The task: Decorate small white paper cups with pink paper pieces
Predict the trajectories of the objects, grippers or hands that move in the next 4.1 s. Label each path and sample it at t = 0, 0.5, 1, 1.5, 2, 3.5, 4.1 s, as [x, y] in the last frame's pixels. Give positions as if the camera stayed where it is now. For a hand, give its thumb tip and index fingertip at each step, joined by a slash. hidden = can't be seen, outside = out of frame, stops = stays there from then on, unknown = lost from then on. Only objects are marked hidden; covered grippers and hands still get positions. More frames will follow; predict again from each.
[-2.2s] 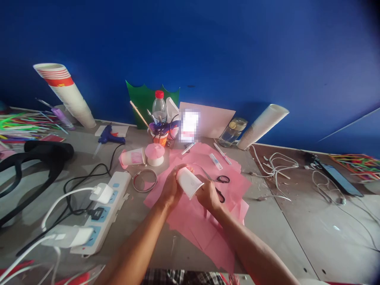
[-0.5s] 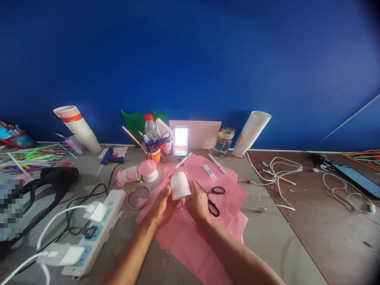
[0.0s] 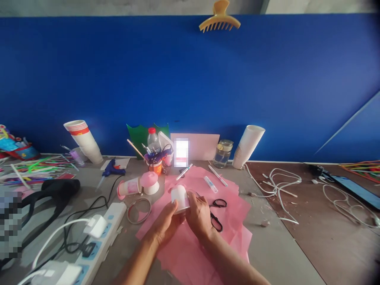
left hand: [178, 199]/[186, 201] [180, 201]/[190, 204] [180, 203]/[190, 204] [178, 201]/[187, 203] [173, 197]/[185, 199] [171, 201]/[171, 186] [183, 210]/[176, 191]
right hand: [192, 207]/[185, 197] [187, 209]/[185, 187] [180, 213]/[184, 186] [181, 212]/[191, 181] [179, 212]/[183, 187] unknown

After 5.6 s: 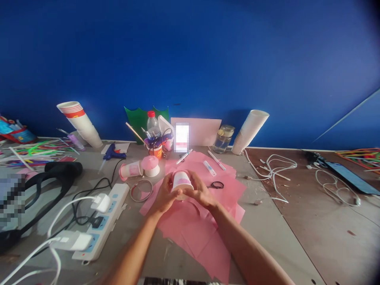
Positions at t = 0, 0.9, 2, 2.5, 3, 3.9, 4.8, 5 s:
small white paper cup: [182, 182] [182, 185] [173, 182] [167, 180] [170, 181] [173, 178] [178, 182] [178, 182]
pink paper cone cap: [181, 172] [182, 175] [182, 173] [179, 178] [182, 178] [184, 175] [188, 174] [189, 175]
left hand: [181, 188]/[178, 174] [183, 191]/[179, 177] [165, 178]/[173, 173] [156, 173]/[171, 172] [160, 174]/[176, 175] [166, 174]/[178, 172] [178, 180]/[180, 177] [176, 179]/[180, 179]
right hand: [182, 189]/[184, 172] [182, 192]/[183, 177] [182, 198]/[187, 165] [182, 195]/[183, 170] [181, 193]/[182, 168] [181, 188]/[179, 173] [183, 190]/[190, 165] [203, 171]/[188, 166]

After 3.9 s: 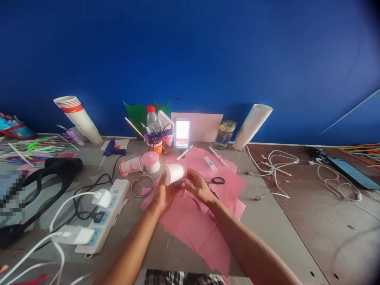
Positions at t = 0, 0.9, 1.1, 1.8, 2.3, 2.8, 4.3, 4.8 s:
small white paper cup: [173, 173] [179, 178] [178, 178] [179, 181] [178, 179] [183, 181] [176, 180] [178, 183]
pink paper cone cap: [185, 171] [189, 170] [190, 171] [190, 174] [189, 173] [195, 180] [188, 175] [190, 175]
left hand: [166, 169]/[178, 168] [179, 176]/[181, 173] [177, 174]/[181, 174] [176, 179]/[177, 177] [178, 179]/[177, 179] [184, 187]/[185, 188] [181, 182]/[180, 183] [182, 179]/[183, 176]
right hand: [182, 184]/[180, 169] [183, 185]/[190, 160] [204, 166]/[188, 162] unknown

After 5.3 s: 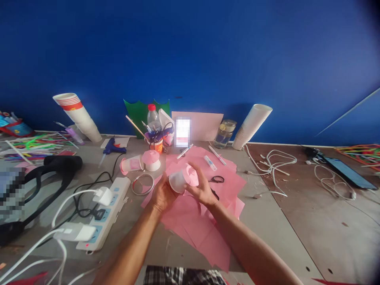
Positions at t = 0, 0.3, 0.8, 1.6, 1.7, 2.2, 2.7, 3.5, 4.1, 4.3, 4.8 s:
pink paper cone cap: [191, 176] [183, 171] [184, 172] [185, 175] [185, 175] [185, 174] [186, 172] [185, 172] [186, 174] stops
left hand: [167, 171]/[180, 172] [172, 173]/[175, 167] [176, 174]/[179, 172] [175, 173]/[176, 171] [174, 173]/[177, 171] [172, 173]/[175, 169] [175, 173]/[178, 172] stops
right hand: [183, 185]/[189, 162] [197, 181]/[193, 159] [190, 172]/[187, 169] [191, 173]/[189, 173] [192, 173]/[190, 174] [200, 168]/[196, 164] [186, 177]/[187, 164] [193, 171]/[191, 173] [195, 171]/[193, 173] [194, 172]/[191, 170] [197, 170]/[195, 172]

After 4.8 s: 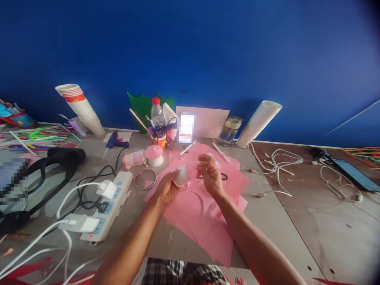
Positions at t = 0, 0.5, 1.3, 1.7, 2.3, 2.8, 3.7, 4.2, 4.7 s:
pink paper cone cap: [192, 169] [211, 159] [215, 158] [211, 160] [203, 164] [206, 163] [193, 174] [194, 176] [196, 184]
left hand: [179, 169]/[181, 167] [182, 172]/[183, 173] [174, 166]/[175, 171] [176, 167]/[176, 168] [175, 169]/[175, 167] [166, 172]/[164, 165] [194, 179]/[193, 186] [195, 182]/[193, 187] [194, 182]/[194, 187]
right hand: [201, 167]/[199, 169] [216, 158]/[216, 158] [214, 162]/[215, 156] [211, 162]/[211, 157] [202, 166]/[200, 160] [206, 164]/[205, 159] [203, 167]/[198, 158] [202, 169]/[200, 160] [211, 160]/[195, 162]

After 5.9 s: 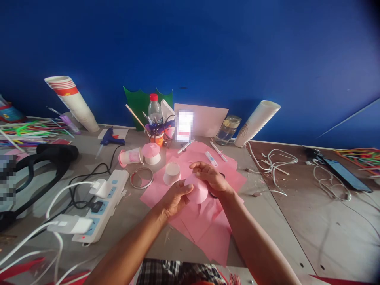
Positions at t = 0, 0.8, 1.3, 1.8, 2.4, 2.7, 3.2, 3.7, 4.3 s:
pink paper cone cap: [197, 188] [195, 180] [195, 177] [195, 177] [196, 178] [197, 179] [196, 178] [191, 177] [196, 174]
left hand: [193, 185]/[196, 185] [194, 186]/[197, 183] [196, 187]/[197, 183] [197, 187]/[197, 186] [196, 188]/[198, 187] [197, 187]/[199, 186] [194, 186]/[195, 186] [190, 184]/[192, 181] [181, 185]/[185, 190]
right hand: [196, 174]/[192, 168] [199, 166]/[197, 160] [200, 163]/[199, 159] [202, 163]/[200, 159] [202, 165]/[200, 159] [203, 162]/[202, 159] [210, 178]/[193, 161] [195, 181]/[188, 167] [199, 173]/[194, 164]

